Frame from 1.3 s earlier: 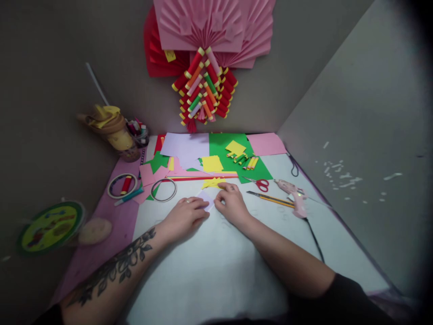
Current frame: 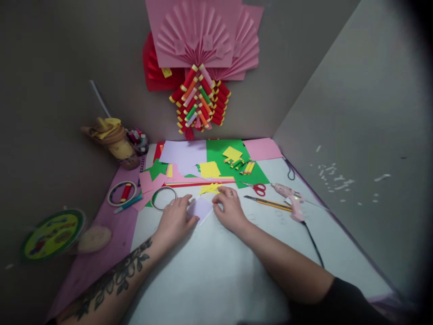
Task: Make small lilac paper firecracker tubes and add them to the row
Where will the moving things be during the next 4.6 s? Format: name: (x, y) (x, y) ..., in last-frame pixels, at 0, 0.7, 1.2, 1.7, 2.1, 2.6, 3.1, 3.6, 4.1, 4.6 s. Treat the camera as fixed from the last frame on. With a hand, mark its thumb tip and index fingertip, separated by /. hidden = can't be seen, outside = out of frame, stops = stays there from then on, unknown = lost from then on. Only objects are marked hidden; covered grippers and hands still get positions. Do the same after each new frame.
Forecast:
small lilac paper square: (200, 209) (200, 203) (190, 199) (181, 192) (180, 166) (182, 168) (191, 175) stops
red-handled scissors: (257, 188) (257, 188) (257, 188) (253, 185) (251, 174) (212, 202) stops
left hand: (195, 215)/(192, 197) (199, 211)/(192, 193) (196, 206)/(192, 205) (190, 199)/(186, 197) (193, 176)/(192, 177) (193, 180)/(188, 185) (196, 187)/(194, 182) stops
right hand: (216, 205)/(213, 203) (211, 204)/(214, 205) (222, 191)/(223, 197) (259, 187)/(258, 189) (253, 180)/(253, 181) (211, 216)/(211, 211) (209, 214)/(211, 209) (211, 215)/(210, 210) stops

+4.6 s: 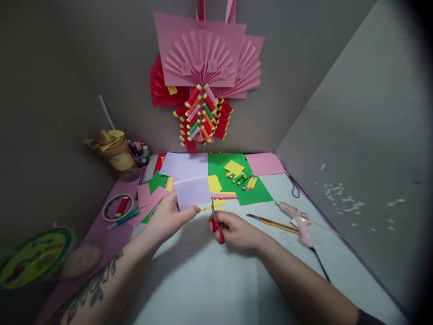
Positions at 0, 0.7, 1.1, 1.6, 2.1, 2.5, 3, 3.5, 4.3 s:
small lilac paper square: (194, 193) (208, 215) (200, 203) (205, 197) (187, 186) (194, 193) stops
red-handled scissors: (216, 222) (227, 212) (221, 214) (232, 203) (218, 216) (215, 228) (214, 228) (214, 227) (213, 222)
left hand: (198, 207)/(199, 200) (205, 224)/(203, 231) (194, 195)/(192, 200) (204, 205)/(199, 187) (196, 197)/(190, 195) (201, 204)/(196, 200) stops
right hand: (214, 238)/(213, 234) (221, 221)/(221, 220) (217, 227)/(209, 213) (226, 216)/(213, 204) (216, 230)/(211, 224) (211, 244)/(205, 234) (214, 244)/(206, 236) (212, 244)/(207, 236) (207, 237)/(212, 238)

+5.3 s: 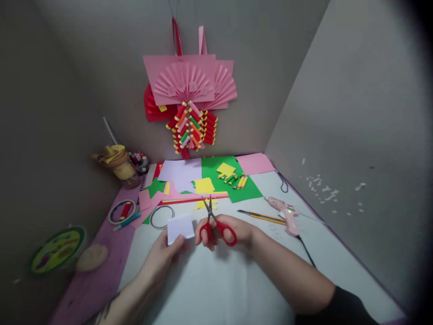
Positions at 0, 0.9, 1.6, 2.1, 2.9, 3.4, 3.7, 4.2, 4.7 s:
red-handled scissors: (213, 224) (203, 206) (200, 209) (201, 209) (200, 212) stops
left hand: (185, 232)/(182, 229) (194, 209)/(192, 211) (191, 211)/(193, 211) (183, 201)/(185, 200) (192, 210)/(188, 199) (193, 211)/(188, 198) (193, 211)/(187, 198) (191, 212)/(190, 194) (189, 211)/(195, 199)
right hand: (224, 233)/(207, 245) (211, 213)/(210, 201) (209, 218)/(209, 203) (209, 219)/(209, 203) (210, 218)/(207, 203) stops

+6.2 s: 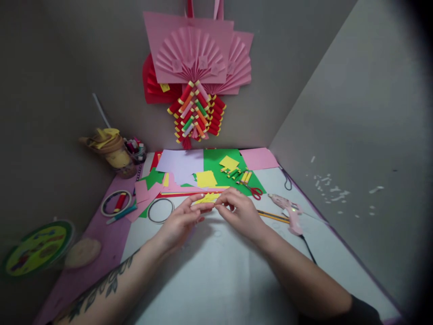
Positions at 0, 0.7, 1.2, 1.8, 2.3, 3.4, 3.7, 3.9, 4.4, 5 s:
left hand: (204, 212)/(204, 197) (204, 211)/(204, 197) (205, 214)/(204, 197) (205, 215)/(204, 197) (204, 214)/(203, 197) (208, 218)/(211, 204) (210, 221)/(216, 210) (210, 221)/(217, 209) (208, 219)/(210, 197) (205, 220)/(213, 204)

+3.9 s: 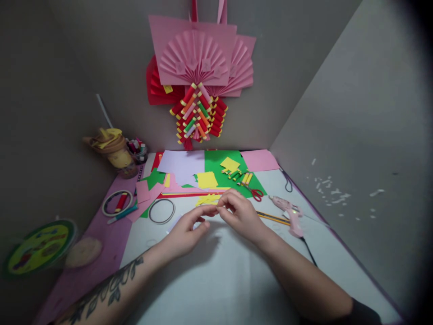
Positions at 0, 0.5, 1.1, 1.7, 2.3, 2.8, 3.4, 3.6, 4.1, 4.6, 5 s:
left hand: (212, 222)/(218, 210) (210, 220)/(212, 198) (207, 221)/(215, 205) (206, 225)/(217, 209) (201, 216)/(203, 192) (202, 210)/(202, 195) (195, 203)/(194, 195) (185, 209)/(184, 205) (185, 223)/(184, 220) (185, 228)/(185, 225) (185, 229)/(184, 226)
right hand: (221, 207)/(220, 210) (222, 207)/(221, 212) (218, 207)/(218, 212) (217, 209)/(211, 212) (238, 194)/(236, 198) (308, 173)/(306, 173) (235, 202)/(235, 203) (224, 214)/(224, 214) (240, 199)/(240, 199) (242, 198)/(243, 202) (276, 177)/(272, 176)

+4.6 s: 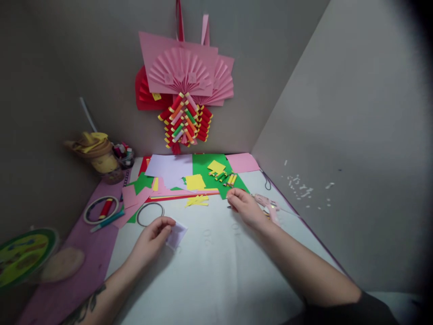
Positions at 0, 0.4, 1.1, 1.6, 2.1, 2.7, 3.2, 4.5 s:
small lilac paper square: (175, 236) (175, 236) (175, 236) (175, 236) (173, 233) (173, 230) (188, 232) (182, 211)
left hand: (175, 228)/(175, 225) (176, 229)/(175, 226) (175, 227)/(173, 225) (167, 224)/(167, 222) (162, 239)/(162, 228) (162, 236)/(161, 230) (181, 230)/(181, 230) (172, 218)/(174, 214)
right hand: (227, 196)/(229, 200) (256, 178)/(253, 177) (286, 188)/(285, 190) (246, 200)/(245, 201) (186, 240)/(184, 229) (183, 230)/(182, 230) (193, 223)/(191, 214) (189, 216)/(192, 219)

